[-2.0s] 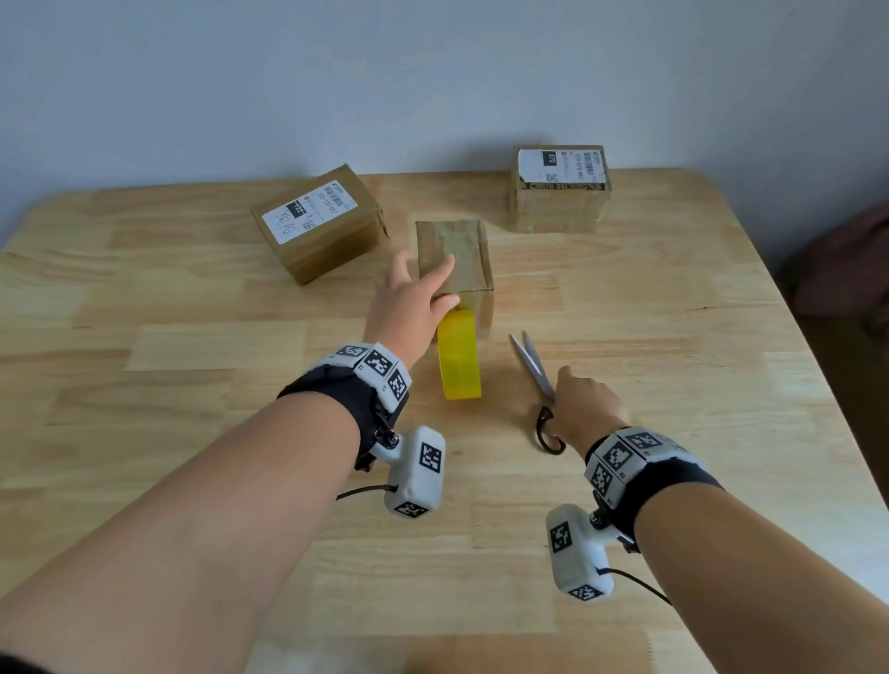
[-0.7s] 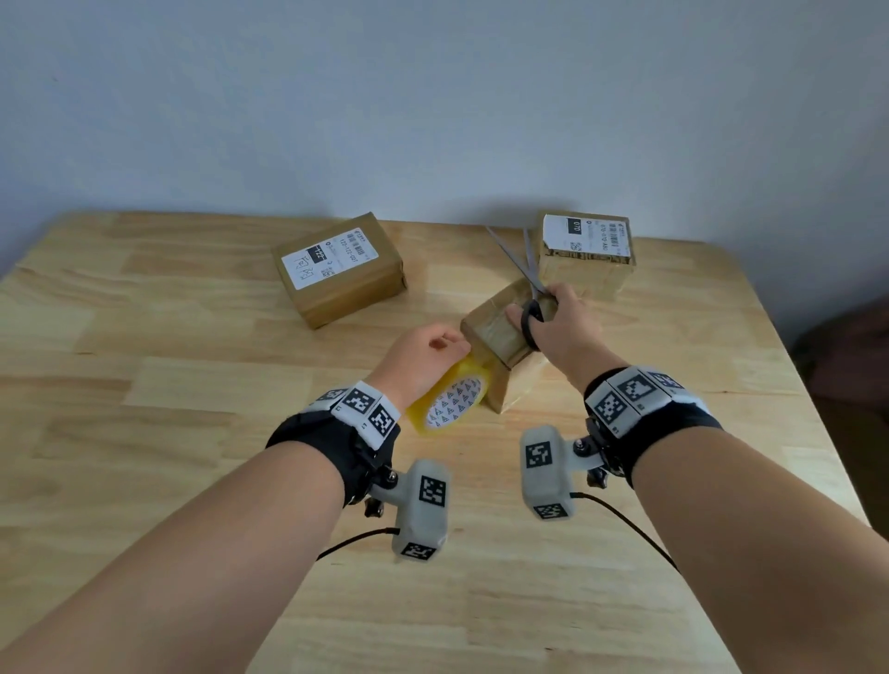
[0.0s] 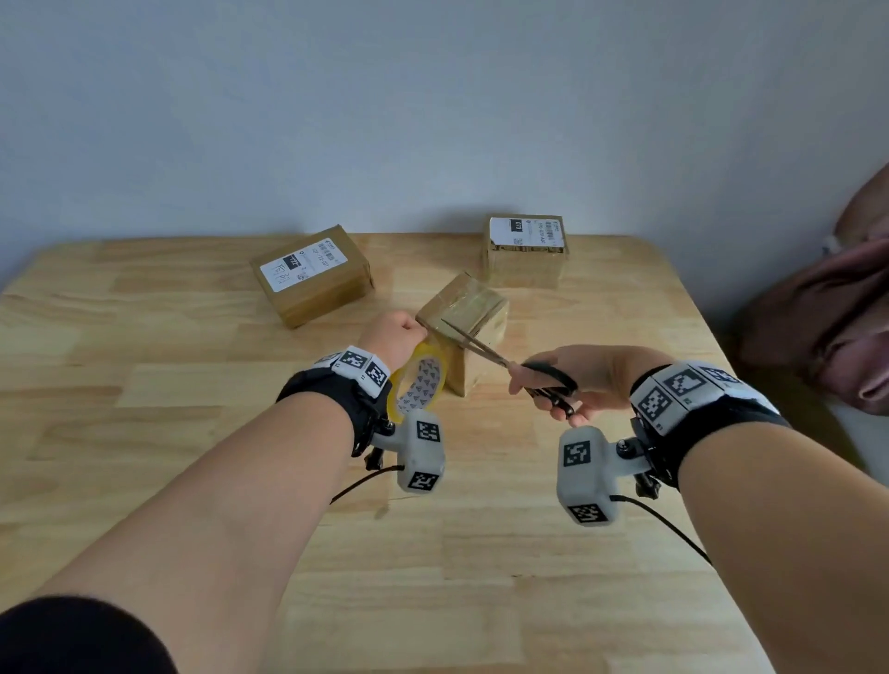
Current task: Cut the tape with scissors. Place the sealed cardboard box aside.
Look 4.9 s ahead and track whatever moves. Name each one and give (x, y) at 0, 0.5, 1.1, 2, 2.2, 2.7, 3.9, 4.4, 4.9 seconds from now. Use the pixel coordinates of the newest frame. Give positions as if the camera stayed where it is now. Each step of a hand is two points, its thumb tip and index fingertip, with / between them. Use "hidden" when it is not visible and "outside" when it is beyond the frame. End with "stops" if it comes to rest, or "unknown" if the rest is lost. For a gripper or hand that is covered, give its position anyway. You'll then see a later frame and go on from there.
black-handled scissors: (510, 367) (491, 384) (473, 372) (477, 374) (477, 373) (497, 403) (490, 428) stops
yellow tape roll: (418, 382) (416, 397) (418, 397) (407, 391) (395, 396) (395, 407) (430, 427) (400, 411) (399, 425)
left hand: (424, 326)/(426, 337) (427, 344)/(425, 352) (430, 346)/(430, 356) (422, 375)/(417, 372) (420, 374)/(408, 375) (425, 388)/(413, 379) (457, 423)/(442, 385) (417, 384)/(417, 385) (423, 377)/(412, 385)
right hand: (502, 368)/(509, 394) (474, 379)/(487, 411) (464, 381)/(480, 401) (465, 388)/(482, 398) (467, 391)/(482, 398) (490, 437)/(512, 418) (441, 393)/(451, 398) (435, 370)/(442, 371) (439, 372)/(436, 367)

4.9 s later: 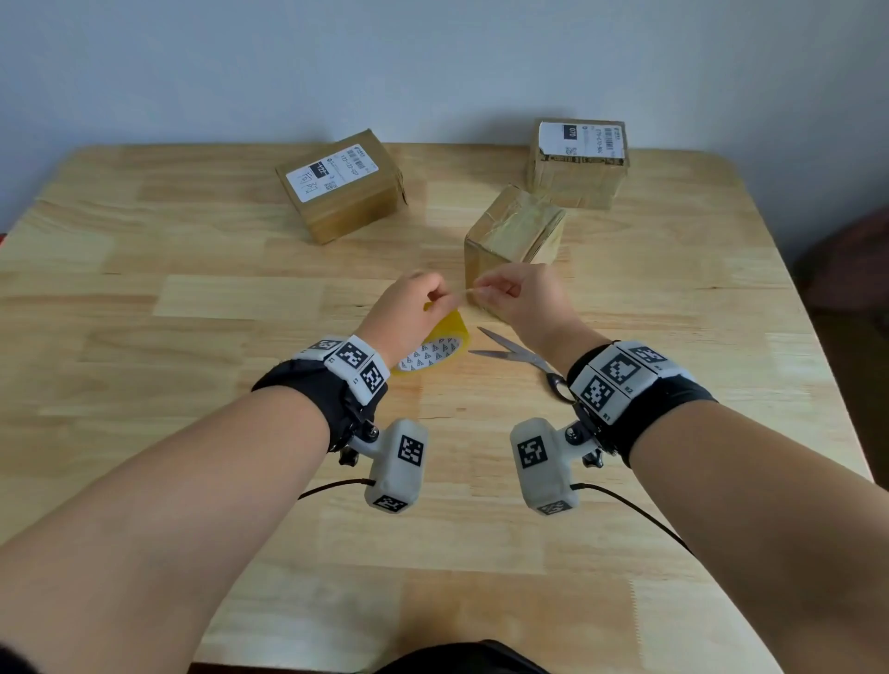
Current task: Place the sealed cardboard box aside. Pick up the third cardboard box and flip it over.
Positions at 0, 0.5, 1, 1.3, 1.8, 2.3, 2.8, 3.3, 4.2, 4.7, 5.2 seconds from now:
yellow tape roll: (432, 345) (435, 325) (390, 327) (388, 315) (390, 329) stops
small taped cardboard box: (514, 242) (514, 242) (517, 231) (523, 218) (497, 224) (477, 122) (482, 131) (484, 146) stops
wide cardboard box with torn patches: (340, 185) (340, 185) (340, 185) (340, 185) (340, 185) (340, 185) (340, 185) (341, 183) (418, 214) (504, 266) (522, 268)
left hand: (459, 294)/(447, 303) (449, 318)/(452, 279) (427, 354)/(417, 334) (441, 330)/(417, 321) (456, 194)/(460, 225) (466, 146)/(447, 127) (445, 151)/(438, 144) (345, 179)/(343, 173) (344, 186)/(351, 204) (392, 160)/(428, 237) (457, 208)/(463, 205)
right hand: (477, 290)/(474, 285) (477, 303)/(478, 309) (492, 246)/(525, 199) (475, 251)/(534, 185) (541, 220)/(535, 197) (496, 142)/(531, 122) (503, 145)/(507, 141) (420, 184)/(417, 178) (445, 197)/(470, 210) (614, 202)/(585, 263) (601, 259)/(625, 241)

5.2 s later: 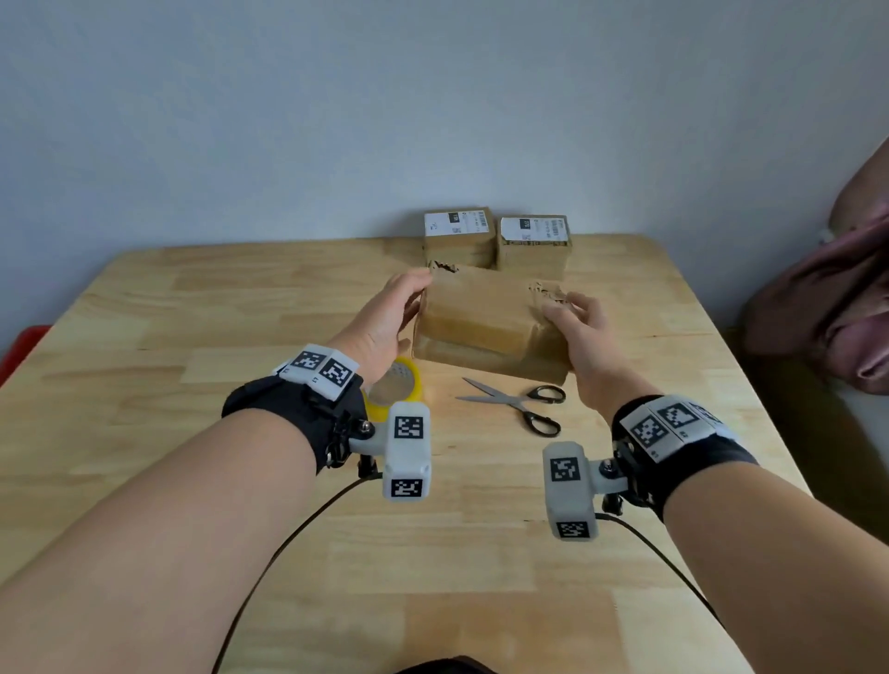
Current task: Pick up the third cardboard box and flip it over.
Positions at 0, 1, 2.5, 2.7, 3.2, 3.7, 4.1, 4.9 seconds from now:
black-handled scissors: (514, 402) (514, 402) (562, 370) (552, 363) stops
wide cardboard box with torn patches: (492, 322) (458, 389) (497, 379) (489, 367) (479, 369) (471, 373) (459, 372) (468, 364)
left hand: (437, 274)/(441, 274) (467, 312)/(458, 289) (467, 366)/(448, 384) (456, 351)/(433, 379) (440, 371)/(416, 373) (420, 404)/(394, 403) (445, 401)/(453, 361) (455, 379)/(477, 369)
right hand: (542, 307)/(562, 296) (470, 340)/(460, 298) (570, 382)/(562, 370) (534, 375)/(542, 362) (528, 376)/(546, 352) (529, 402)/(509, 399) (527, 394)/(500, 391) (508, 388)/(491, 382)

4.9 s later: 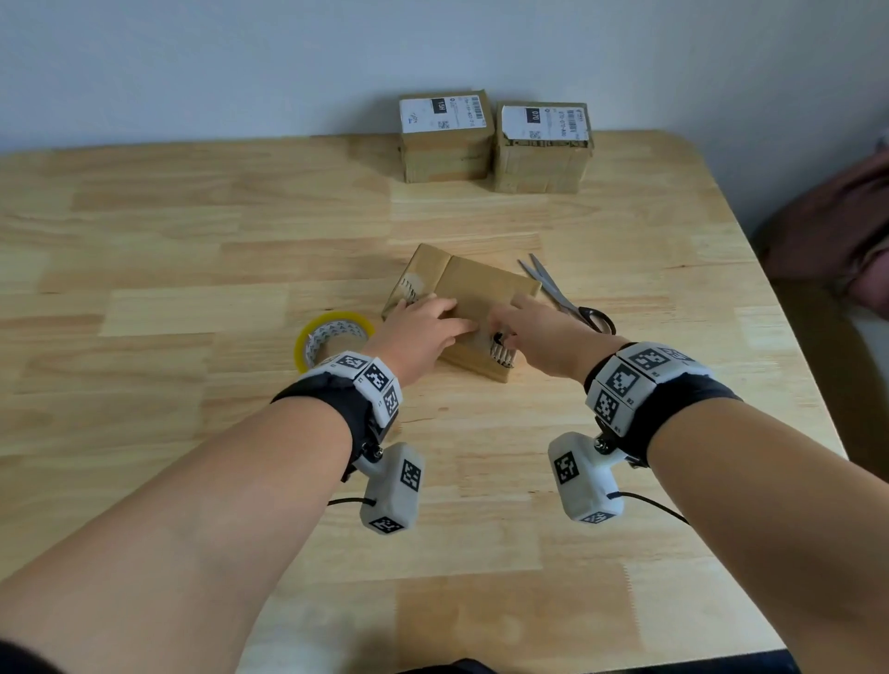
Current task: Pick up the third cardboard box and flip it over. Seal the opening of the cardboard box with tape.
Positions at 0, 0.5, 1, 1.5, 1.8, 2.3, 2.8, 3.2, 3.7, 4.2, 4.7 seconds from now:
yellow tape roll: (333, 345) (333, 345) (338, 341) (393, 346) (419, 342) (424, 323) (424, 352) (422, 369) (444, 364) (456, 369) (454, 349)
wide cardboard box with torn patches: (461, 308) (469, 302) (460, 284) (456, 284) (456, 284) (456, 284) (456, 284) (456, 284) (456, 284) (456, 284) (470, 268)
left hand: (447, 332)/(474, 317) (448, 318)/(478, 311) (395, 351)/(358, 313) (400, 334)/(393, 348) (422, 331)/(419, 342) (426, 304)/(419, 322) (427, 302)/(417, 334) (440, 327)/(402, 358) (451, 319)/(422, 364) (457, 325)/(439, 363) (457, 312)/(434, 346)
right hand: (512, 341)/(491, 332) (500, 332)/(496, 327) (492, 306)/(488, 302) (434, 307)/(450, 279) (447, 304)/(452, 291) (474, 281)/(471, 291) (476, 280)/(495, 284) (498, 279)/(515, 279) (502, 283)/(514, 281) (499, 292)/(514, 278) (476, 315)/(468, 276)

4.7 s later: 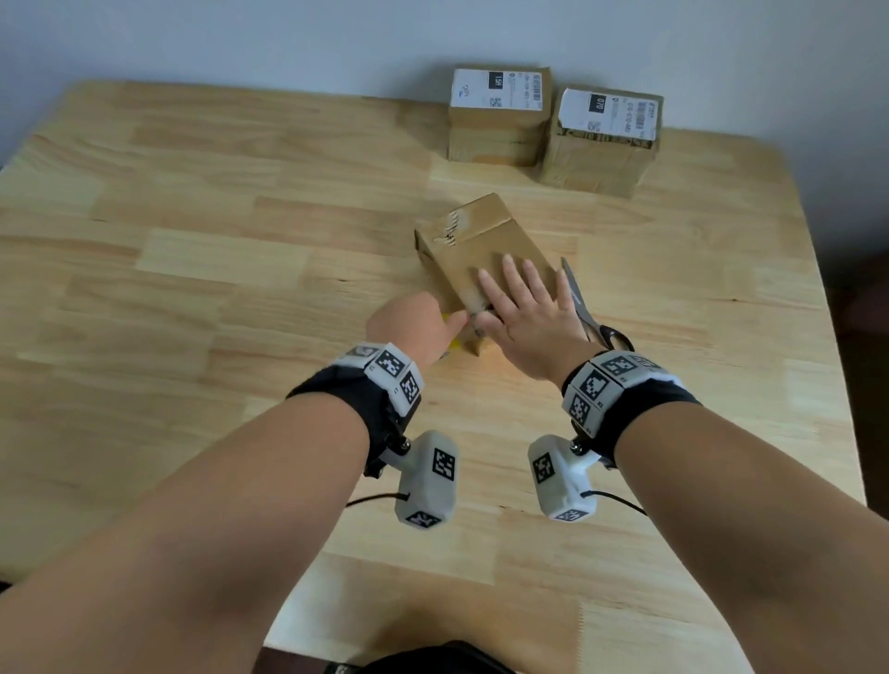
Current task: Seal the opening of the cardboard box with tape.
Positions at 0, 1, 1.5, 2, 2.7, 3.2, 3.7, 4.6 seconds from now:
yellow tape roll: (451, 346) (404, 321) (390, 315) (363, 313) (404, 307) (410, 306) (393, 299) (414, 298)
wide cardboard box with torn patches: (486, 264) (489, 257) (487, 261) (483, 256) (489, 235) (494, 232) (492, 231) (477, 251)
left hand: (463, 309)/(429, 340) (432, 294)/(391, 308) (420, 286)/(377, 297) (412, 295)/(373, 308) (435, 277)/(408, 283) (440, 273)/(417, 283) (439, 275)/(411, 286) (429, 275)/(422, 265)
right hand: (480, 316)/(483, 273) (466, 282)/(486, 246) (448, 292)/(485, 250) (440, 295)/(480, 248) (459, 278)/(485, 226) (463, 289)/(496, 241) (457, 283)/(495, 246) (588, 349)/(594, 339)

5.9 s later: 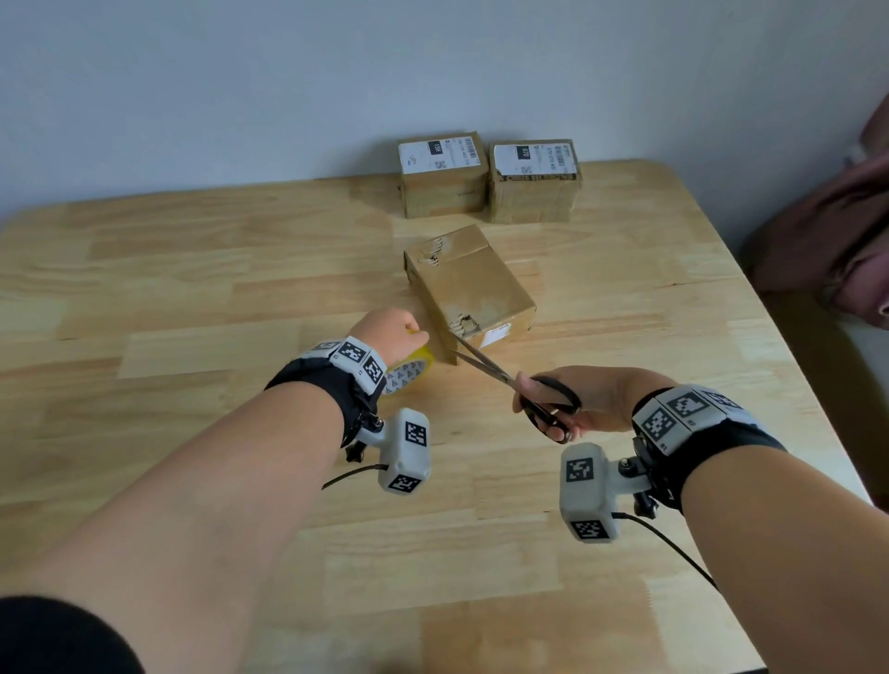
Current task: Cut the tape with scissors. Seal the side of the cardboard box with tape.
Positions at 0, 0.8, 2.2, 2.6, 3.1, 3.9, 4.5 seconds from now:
black-handled scissors: (517, 386) (472, 370) (487, 393) (472, 377) (464, 385) stops
yellow tape roll: (407, 367) (404, 367) (420, 356) (418, 347) (413, 346) (392, 362) (443, 344)
wide cardboard box with torn patches: (469, 292) (469, 292) (469, 292) (469, 292) (469, 292) (457, 272) (458, 269)
left hand: (424, 333)/(417, 344) (430, 332)/(413, 342) (431, 333)/(422, 341) (429, 324)/(418, 333) (425, 330)/(416, 339) (411, 314)/(410, 322) (421, 304)/(413, 311)
right hand: (508, 373)/(516, 413) (456, 367)/(466, 393) (467, 408)/(493, 409) (468, 410)/(497, 375) (469, 341)/(493, 335) (445, 306)/(466, 256) (433, 332)/(435, 303)

